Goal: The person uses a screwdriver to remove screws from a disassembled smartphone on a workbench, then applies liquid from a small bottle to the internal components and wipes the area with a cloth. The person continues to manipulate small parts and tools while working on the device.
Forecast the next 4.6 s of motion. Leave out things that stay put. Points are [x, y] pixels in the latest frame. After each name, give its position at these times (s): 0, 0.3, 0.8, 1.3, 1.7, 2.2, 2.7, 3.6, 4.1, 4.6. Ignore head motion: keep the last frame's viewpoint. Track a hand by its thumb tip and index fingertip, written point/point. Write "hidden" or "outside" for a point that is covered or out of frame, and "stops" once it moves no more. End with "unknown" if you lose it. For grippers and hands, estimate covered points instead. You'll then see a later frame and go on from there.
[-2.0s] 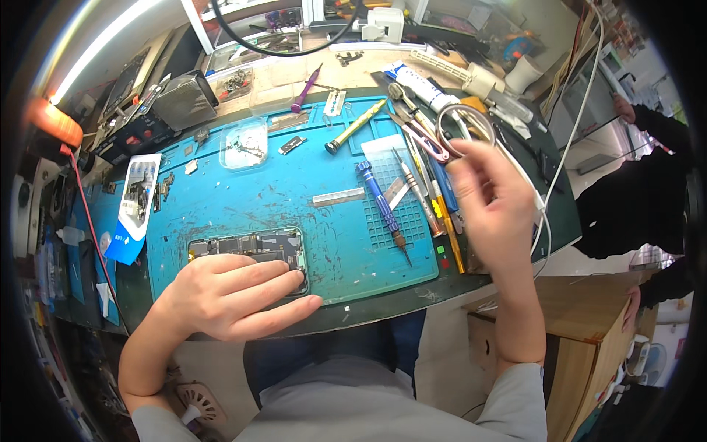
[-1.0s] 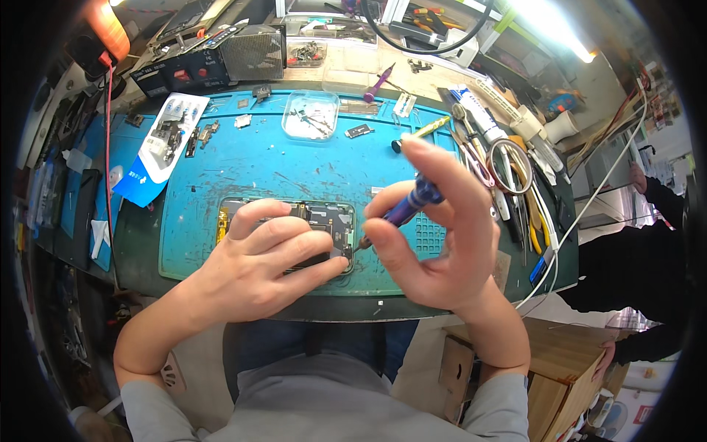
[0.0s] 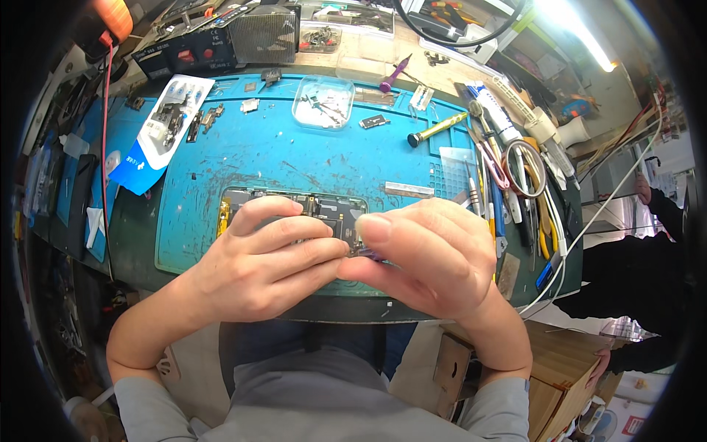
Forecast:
blue screwdriver: [371, 253] [372, 252] [373, 251] [378, 244] [387, 238] [434, 211] [396, 124] [490, 165] [484, 198] [478, 195]
left hand: [317, 276]/[335, 260] [311, 277]/[330, 262] [318, 274]/[340, 261] [320, 275]/[338, 260] [319, 274]/[338, 263] [315, 274]/[340, 262] [318, 158]/[315, 137] [295, 148]/[301, 134] [293, 260]/[314, 187] [306, 215]/[310, 200]
right hand: [337, 275]/[355, 216] [338, 278]/[330, 241] [373, 256]/[364, 211] [353, 268]/[361, 186] [369, 255]/[366, 179] [403, 225]/[464, 119] [384, 131]/[425, 73] [484, 180]/[501, 134] [486, 194]/[491, 172] [475, 236]/[481, 217]

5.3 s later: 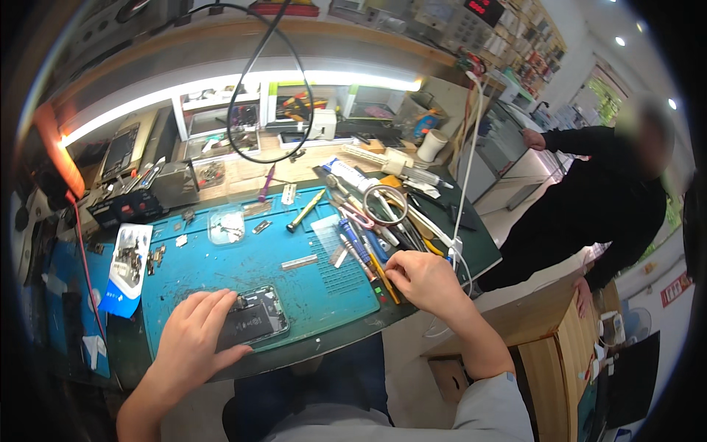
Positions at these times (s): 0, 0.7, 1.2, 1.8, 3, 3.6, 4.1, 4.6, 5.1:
blue screwdriver: [357, 245] [357, 245] [354, 239] [331, 251] stops
metal tweezers with yellow and black grip: hidden hidden hidden [352, 224] [294, 315] [295, 309] [295, 317] [296, 309] [297, 309]
silver screwdriver with red cap: [358, 260] [358, 260] [357, 255] [343, 264] stops
left hand: [243, 352]/[232, 297] [254, 354]/[216, 295] [247, 345]/[206, 289] [245, 344]/[208, 289] [259, 354]/[248, 317] [257, 357]/[248, 318] unknown
right hand: [389, 272]/[393, 269] [400, 241]/[404, 238] [370, 242]/[371, 233] [355, 237]/[361, 235] [282, 317]/[266, 300] stops

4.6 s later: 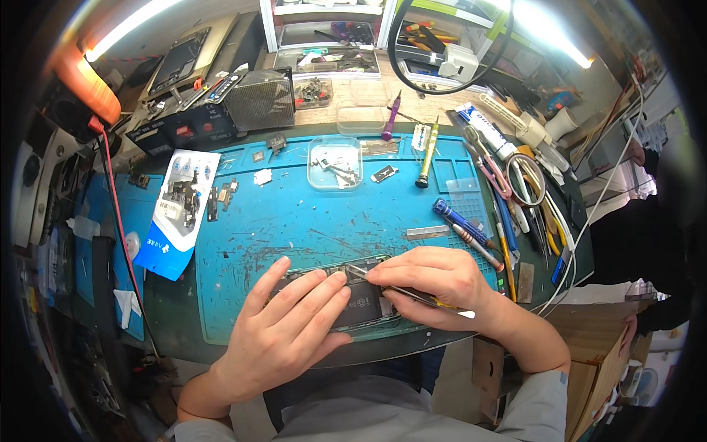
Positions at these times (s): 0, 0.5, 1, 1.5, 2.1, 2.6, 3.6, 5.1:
metal tweezers with yellow and black grip: [411, 292] [412, 292] [402, 303] [368, 287] [360, 282] [359, 281] [496, 233] hidden
right hand: [391, 295]/[373, 275] [393, 293]/[377, 278] [389, 297]/[375, 284] [387, 313]/[371, 290] [376, 330]/[366, 290] [375, 329]/[364, 289] [492, 235]/[493, 209] [568, 28]/[557, 12]

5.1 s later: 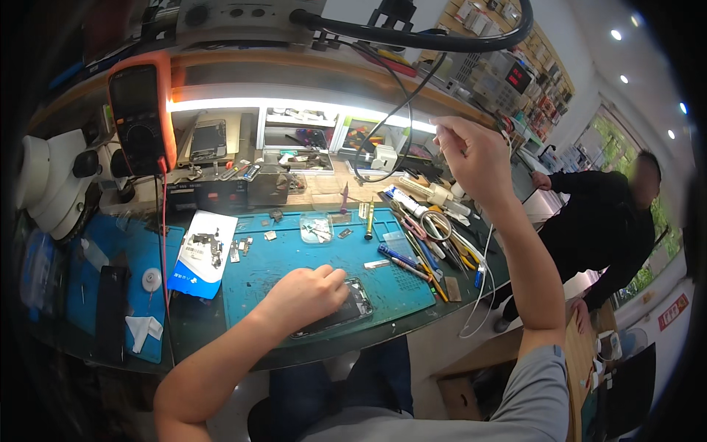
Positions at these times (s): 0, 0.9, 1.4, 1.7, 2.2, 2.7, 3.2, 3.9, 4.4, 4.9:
small translucent squeeze bottle: [94, 254] [94, 254] [94, 254] [94, 254] [65, 259] [334, 276] [384, 266] [376, 280] [366, 279] [366, 281]
left hand: [329, 295]/[328, 295] [329, 298]/[326, 297] [342, 289]/[336, 289] [208, 262]/[203, 248] [80, 258]/[70, 248] [335, 294]/[333, 244] [312, 302]/[327, 291] stops
right hand: [438, 133]/[434, 124] [453, 151]/[460, 177] [459, 177]/[463, 206] [454, 178]/[460, 207] [429, 185]/[439, 214] [347, 294]/[330, 237] [380, 282]/[372, 253] [376, 291]/[372, 268] [366, 289]/[364, 265] [368, 291]/[365, 267]

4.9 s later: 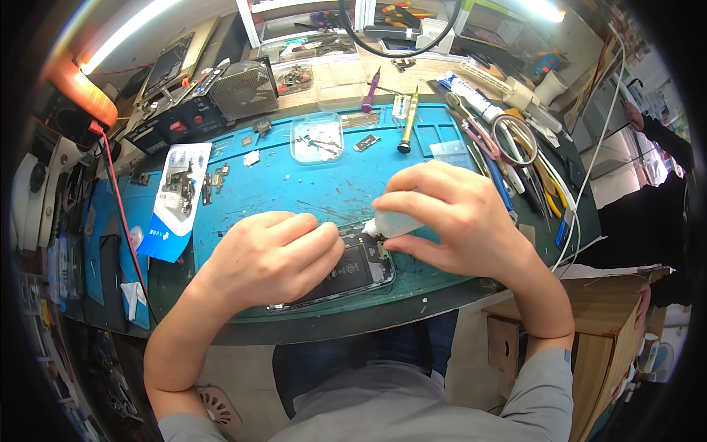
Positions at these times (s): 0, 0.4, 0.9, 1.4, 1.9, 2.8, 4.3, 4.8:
small translucent squeeze bottle: [397, 222] [431, 229] [423, 239] [422, 238] [422, 252] [436, 240] [253, 166] [252, 181]
right hand: [394, 242]/[391, 204] [415, 254]/[416, 211] [412, 261]/[410, 224] [412, 260]/[410, 222] [419, 275]/[411, 236] [426, 264]/[425, 221] [251, 184]/[255, 143] [312, 162]/[315, 119]

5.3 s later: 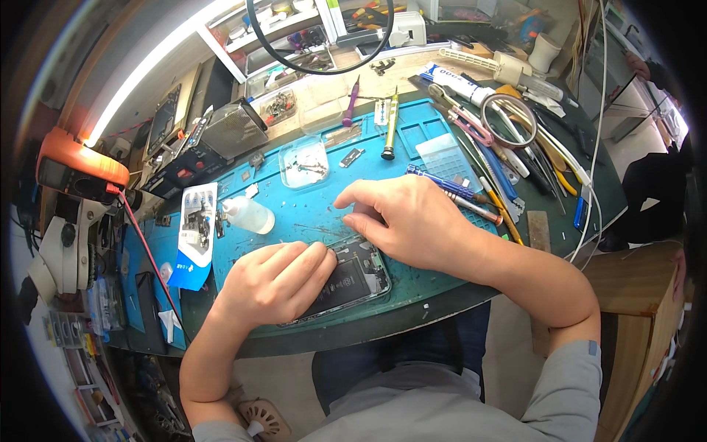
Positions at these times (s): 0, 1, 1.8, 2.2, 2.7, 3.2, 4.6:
left hand: [310, 274]/[325, 254] [312, 275]/[325, 257] [314, 276]/[327, 256] [313, 275]/[329, 255] [316, 270]/[329, 254] [332, 292]/[322, 230] [296, 325]/[290, 284]
right hand: [349, 219]/[344, 204] [363, 238]/[360, 226] [375, 242]/[376, 235] [367, 238]/[365, 227] [366, 231]/[361, 217] [539, 177]/[535, 163] [566, 183]/[571, 183]

